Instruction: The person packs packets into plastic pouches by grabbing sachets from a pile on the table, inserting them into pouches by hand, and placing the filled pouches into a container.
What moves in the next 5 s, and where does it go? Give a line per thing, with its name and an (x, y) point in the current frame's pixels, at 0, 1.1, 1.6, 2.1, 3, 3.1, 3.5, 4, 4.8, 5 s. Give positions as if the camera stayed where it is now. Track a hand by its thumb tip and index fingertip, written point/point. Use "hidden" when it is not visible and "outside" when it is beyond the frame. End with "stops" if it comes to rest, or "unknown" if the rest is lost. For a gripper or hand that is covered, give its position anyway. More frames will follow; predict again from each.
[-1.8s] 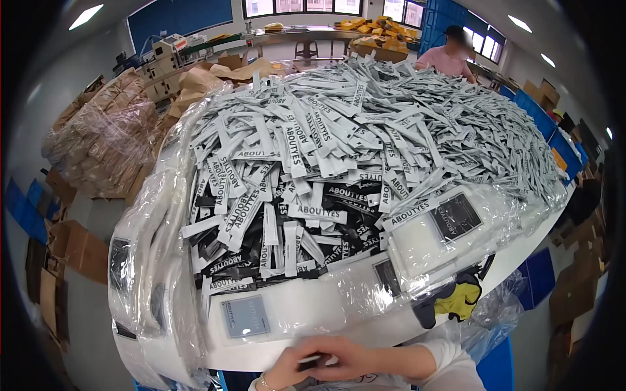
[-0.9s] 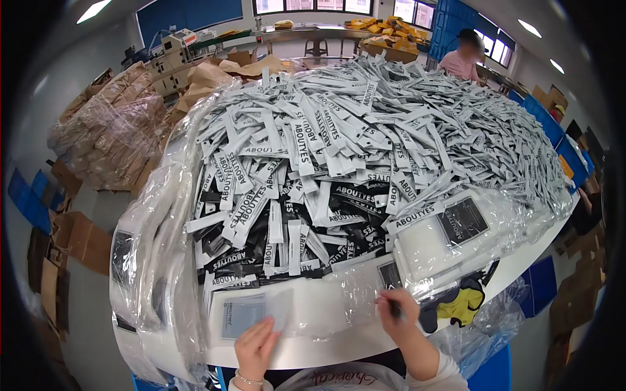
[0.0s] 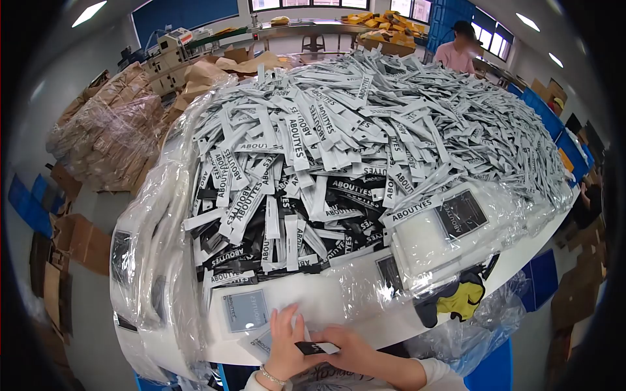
bunch of black and white sachets: (317, 348) (334, 334) hidden hidden hidden hidden hidden hidden hidden hidden
frosted pouch with blue-grey label: (274, 339) (296, 345) (299, 342) (311, 345) hidden hidden hidden hidden hidden hidden
bunch of black and white sachets: hidden hidden hidden hidden hidden (369, 207) (340, 183) (386, 296) (315, 330) (315, 338)
left hand: (328, 352)/(305, 314) (340, 357)/(297, 308) (337, 361)/(309, 308) (317, 345)/(307, 321) unknown
right hand: (316, 353)/(311, 334) (332, 335)/(317, 329) (331, 357)/(325, 347) (331, 340)/(329, 324) unknown

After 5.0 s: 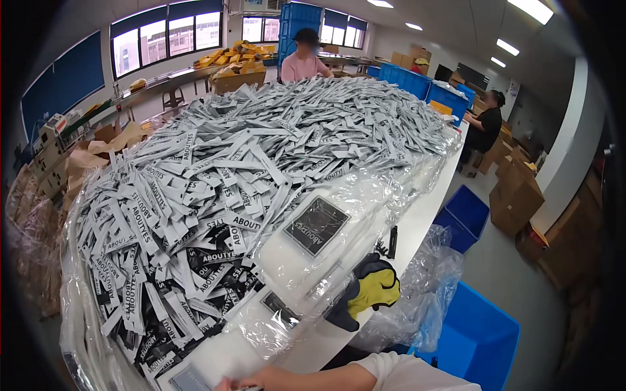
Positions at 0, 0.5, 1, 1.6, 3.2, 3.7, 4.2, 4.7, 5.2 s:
frosted pouch with blue-grey label: (205, 374) (216, 385) outside outside hidden hidden hidden hidden hidden
bunch of black and white sachets: hidden hidden hidden hidden hidden hidden (143, 372) (206, 385) (293, 347)
left hand: outside/(226, 377) outside/(215, 378) stops
right hand: outside/(243, 385) outside/(220, 388) outside/(238, 390) outside/(236, 384) unknown

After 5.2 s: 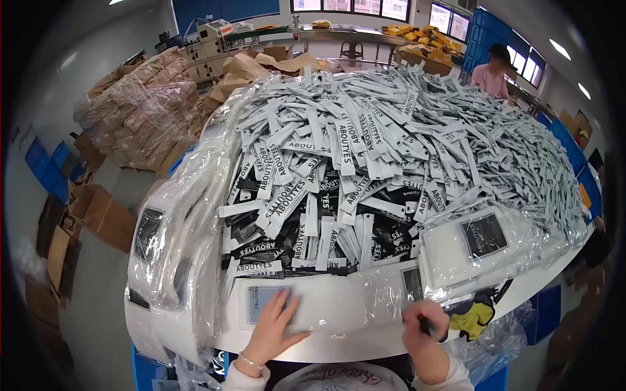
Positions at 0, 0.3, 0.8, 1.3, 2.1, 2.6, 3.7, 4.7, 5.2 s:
bunch of black and white sachets: (424, 325) (407, 313) (368, 315) (351, 334) (358, 324) (347, 331) hidden hidden hidden
frosted pouch with blue-grey label: (291, 304) (297, 304) (320, 325) (304, 333) (311, 341) (331, 339) (339, 343) hidden hidden
left hand: (306, 327)/(297, 298) (297, 331)/(295, 315) (333, 349)/(337, 342) (339, 346)/(318, 318) (349, 354)/(327, 306) (352, 364)/(327, 306) (334, 346)/(334, 336) (236, 388)/(231, 380) (297, 331)/(297, 315)
right hand: (404, 314)/(411, 311) (390, 301)/(395, 295) (349, 328)/(359, 323) (330, 341)/(333, 326) (348, 329)/(332, 316) (352, 340)/(360, 299) (352, 346)/(352, 335) (388, 216)/(392, 218) (388, 238)/(389, 233)

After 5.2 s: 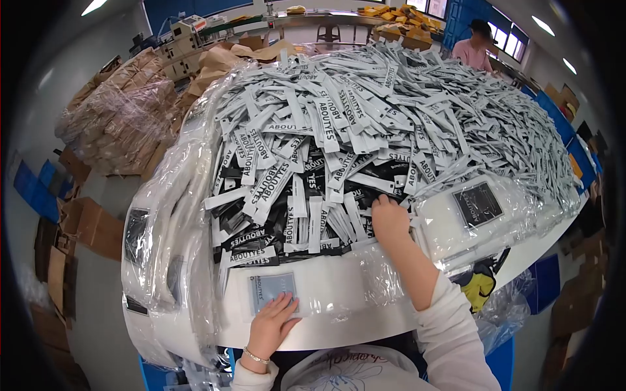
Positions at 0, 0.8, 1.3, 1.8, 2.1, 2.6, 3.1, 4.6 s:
bunch of black and white sachets: (383, 200) (423, 272) (425, 292) (398, 280) (360, 303) (348, 331) (406, 288) hidden
frosted pouch with blue-grey label: (295, 289) (295, 289) (291, 291) (304, 300) (314, 306) (301, 323) (314, 320) (338, 332)
left hand: (297, 318)/(295, 302) (311, 319)/(314, 298) (298, 315)/(297, 304) (327, 318)/(323, 308) (338, 338)/(345, 328) (348, 336)/(334, 291) (352, 336)/(324, 287) (335, 329)/(335, 323)
right hand: (380, 214)/(380, 209) (408, 263)/(416, 259) (403, 273)/(410, 270) (381, 281)/(382, 285) (350, 311)/(358, 297) (342, 337)/(336, 320) (396, 293)/(386, 286) (351, 327)/(347, 320)

